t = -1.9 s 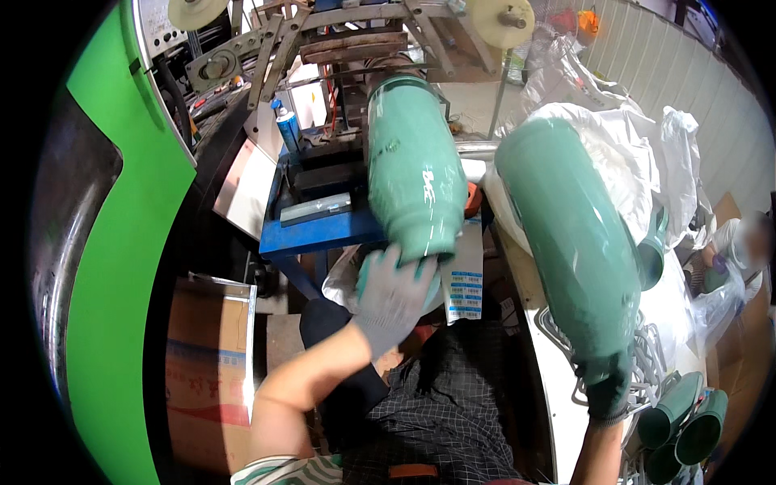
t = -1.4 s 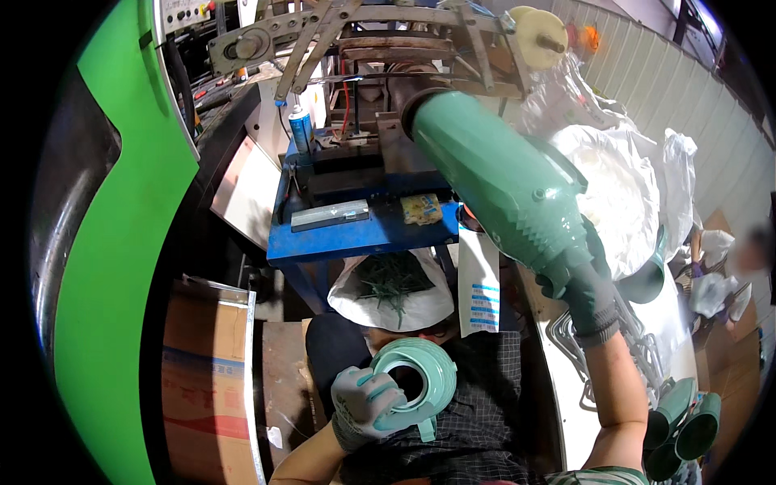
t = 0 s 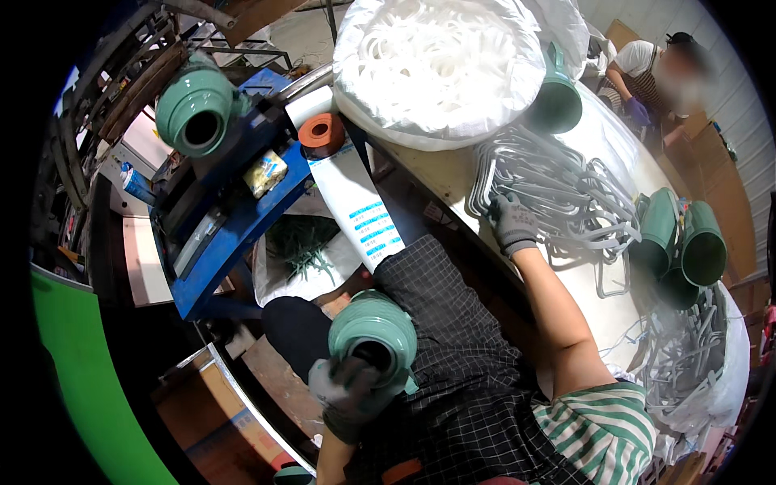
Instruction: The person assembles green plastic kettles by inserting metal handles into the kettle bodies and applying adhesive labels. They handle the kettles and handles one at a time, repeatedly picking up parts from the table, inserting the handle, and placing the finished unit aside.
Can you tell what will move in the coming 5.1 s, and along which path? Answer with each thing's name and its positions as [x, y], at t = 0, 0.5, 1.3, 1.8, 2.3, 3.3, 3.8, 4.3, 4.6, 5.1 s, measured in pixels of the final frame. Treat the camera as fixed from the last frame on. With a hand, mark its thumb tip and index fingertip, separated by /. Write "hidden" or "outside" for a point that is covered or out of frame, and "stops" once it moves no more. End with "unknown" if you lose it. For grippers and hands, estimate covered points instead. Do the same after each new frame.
green plastic kettle body: [372, 336] [374, 338] [340, 354] [394, 345] [390, 366] [334, 378] [650, 132] [618, 140] stops
grey U-shaped handle: hidden hidden [222, 271] [281, 256] [295, 273] [320, 324] hidden hidden hidden hidden
white sack of green scraps: [303, 255] [303, 255] [303, 255] [303, 255] [303, 255] [303, 255] [303, 255] [304, 258] [305, 283] [323, 264]
left hand: [397, 382]/[376, 376] [395, 381]/[379, 375] [305, 334]/[283, 325] [314, 310]/[331, 304] [297, 367]/[330, 382] [252, 407]/[234, 370] [265, 304]/[267, 291] [329, 289]/[329, 284] [342, 269]/[339, 267] [318, 253]/[318, 256]
right hand: [487, 214]/[495, 200] [569, 147]/[576, 143] [392, 385]/[335, 310] [421, 377]/[396, 311] [383, 285]/[380, 237] [407, 281]/[400, 261] [673, 186]/[674, 171] [329, 305]/[327, 288] [348, 299]/[345, 287] [333, 274]/[333, 271]

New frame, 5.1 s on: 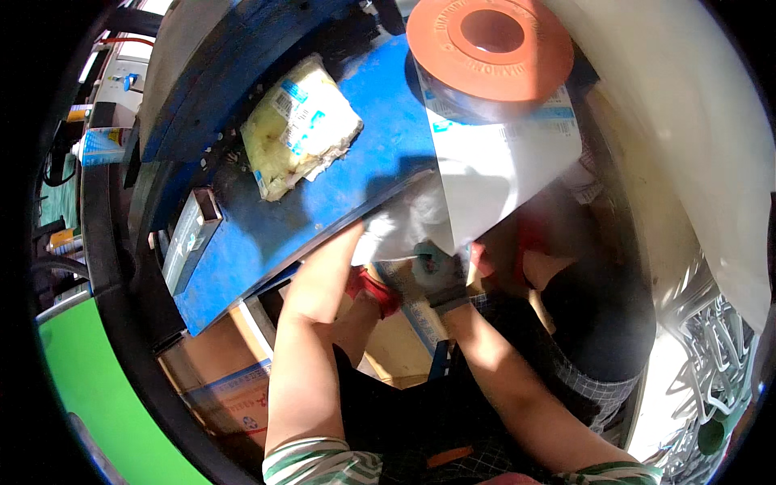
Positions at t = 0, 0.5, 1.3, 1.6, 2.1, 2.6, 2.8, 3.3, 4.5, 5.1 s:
green plastic kettle body: [325, 448] [325, 448] [325, 448] [325, 448] [325, 448] [325, 448] [325, 448] [330, 437] outside outside
white sack of green scraps: [406, 224] [400, 236] [419, 228] [387, 218] [388, 233] stops
left hand: [399, 193]/[398, 194] [392, 189]/[390, 190] [434, 175]/[434, 179] [397, 233]/[399, 229] [454, 427]/[443, 433] [476, 472]/[465, 465] [500, 469]/[488, 460] [350, 431]/[348, 437] outside outside
right hand: [419, 256]/[419, 252] [419, 255]/[425, 256] [419, 260]/[426, 258] [415, 253]/[422, 254] [425, 275]/[413, 261] [418, 412]/[408, 389] [482, 420]/[467, 394] [507, 441]/[498, 430] [529, 481]/[530, 475] outside

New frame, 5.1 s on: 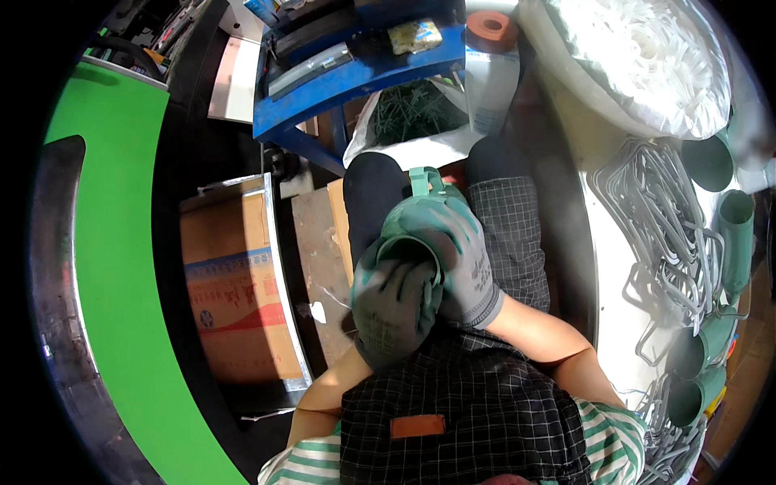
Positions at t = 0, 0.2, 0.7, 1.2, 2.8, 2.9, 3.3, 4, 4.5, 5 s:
green plastic kettle body: [418, 236] [417, 236] [438, 211] [459, 241] [433, 200] [433, 201] [433, 202] [443, 211] stops
left hand: [435, 291]/[428, 259] [438, 283]/[420, 247] [456, 251]/[426, 198] [475, 277]/[455, 217] [387, 212]/[386, 198] [385, 211]/[384, 194] [390, 211]/[389, 197] [413, 157]/[414, 140] [488, 120]/[486, 101] [423, 123]/[421, 118]
right hand: [414, 271]/[413, 227] [412, 259]/[411, 210] [440, 251]/[459, 173] [634, 56]/[649, 73] [397, 247]/[401, 226] [397, 247]/[402, 225] [399, 243]/[401, 226] [493, 116]/[491, 109] [493, 119]/[502, 121] [514, 123]/[532, 115]

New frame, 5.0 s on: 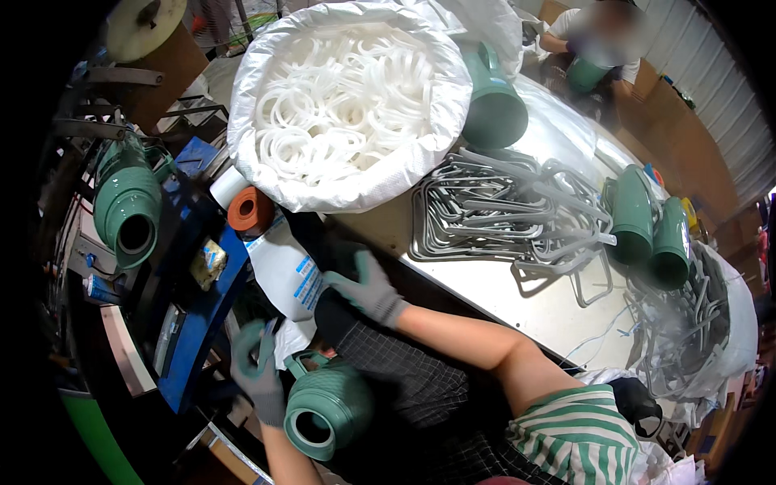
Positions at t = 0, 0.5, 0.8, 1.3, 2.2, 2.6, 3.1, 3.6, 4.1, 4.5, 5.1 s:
green plastic kettle body: [127, 204] [127, 204] [127, 204] [124, 203] [118, 203] [198, 428] [332, 447] [340, 430] [361, 418] [361, 418] [355, 428]
green plastic kettle body: [327, 410] [371, 389] [332, 387] [329, 403] [376, 246] [203, 313] [83, 250] [88, 310] stops
small blue and white label: hidden [404, 405] [281, 405] [279, 400] hidden hidden hidden hidden hidden hidden hidden
left hand: [271, 339]/[267, 336] [387, 410]/[381, 405] [285, 420]/[287, 411] [274, 412]/[276, 407] [198, 240]/[155, 225] [287, 440]/[264, 460] [375, 457]/[354, 452] [371, 447]/[356, 453] [382, 453]/[367, 450] [373, 449]/[364, 452] [284, 447]/[221, 446]
right hand: [332, 277]/[342, 252] [446, 402]/[418, 383] [452, 429]/[426, 345] [448, 425]/[423, 346] [537, 328]/[495, 276] [459, 248]/[410, 202] [147, 178]/[153, 190] [181, 232]/[170, 246] [438, 257]/[449, 236] [446, 253]/[454, 240] [449, 342]/[458, 316]

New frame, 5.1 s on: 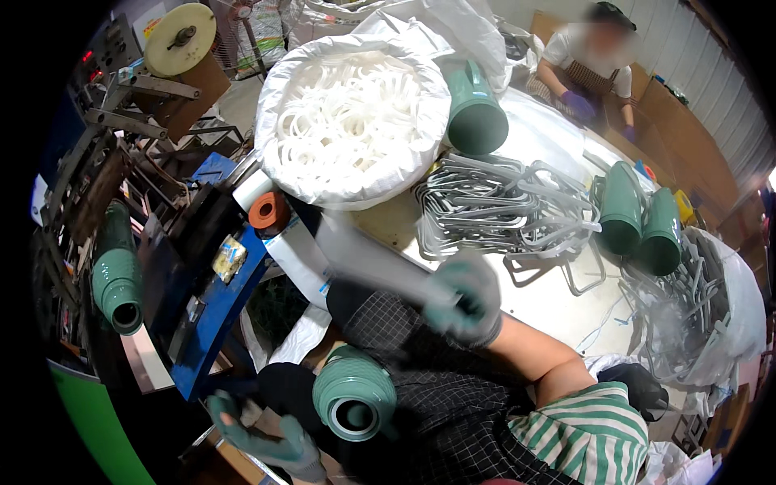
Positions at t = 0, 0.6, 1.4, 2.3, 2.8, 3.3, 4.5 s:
green plastic kettle body: [354, 393] [353, 382] [348, 409] [349, 424] [365, 365] [613, 136] [614, 174]
grey U-shaped handle: [364, 261] [194, 325] [280, 285] [275, 362] [334, 317] [641, 124] hidden
left hand: [288, 411]/[229, 405] [245, 396]/[251, 390] [296, 370]/[302, 368] [317, 450]/[303, 434] [224, 406]/[200, 383] [284, 350]/[282, 325] [331, 348]/[326, 336]
right hand: [431, 302]/[436, 279] [386, 422]/[342, 378] [390, 416]/[338, 381] [332, 381]/[320, 357] [457, 287]/[428, 285] [616, 148]/[611, 146] [550, 146]/[565, 130]

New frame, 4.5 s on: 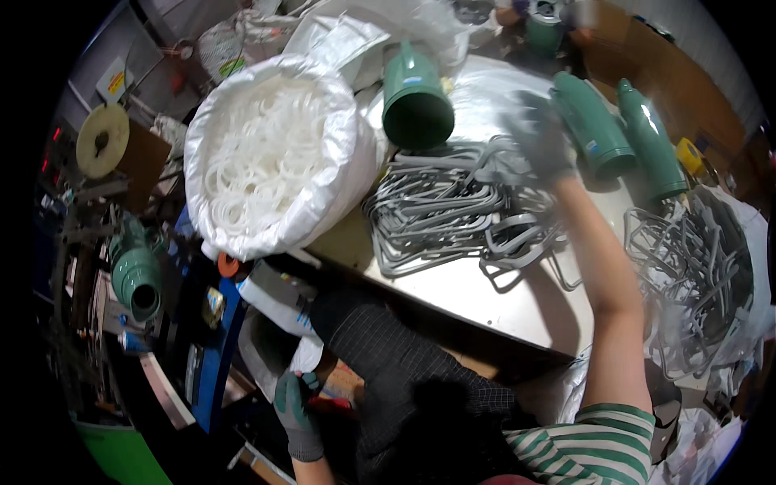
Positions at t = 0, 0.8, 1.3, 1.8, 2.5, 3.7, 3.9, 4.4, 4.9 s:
green plastic kettle body: outside outside outside outside [193, 447] [257, 436] [265, 436] [187, 425] [258, 418]
green plastic kettle body: [416, 99] [515, 76] hidden hidden [502, 128] stops
left hand: [308, 385]/[302, 375] [304, 390]/[313, 384] [292, 427]/[278, 427] outside [249, 461]/[241, 434] [348, 441]/[335, 429] [350, 445]/[337, 434] [302, 412]/[232, 411] [365, 413]/[304, 393]
right hand: [507, 119]/[524, 95] [543, 101]/[545, 97] [424, 193]/[418, 165] [366, 307]/[344, 286] [311, 404]/[298, 406] [318, 433]/[291, 411] [330, 433]/[299, 414] [283, 395]/[245, 368] [314, 340]/[300, 326]

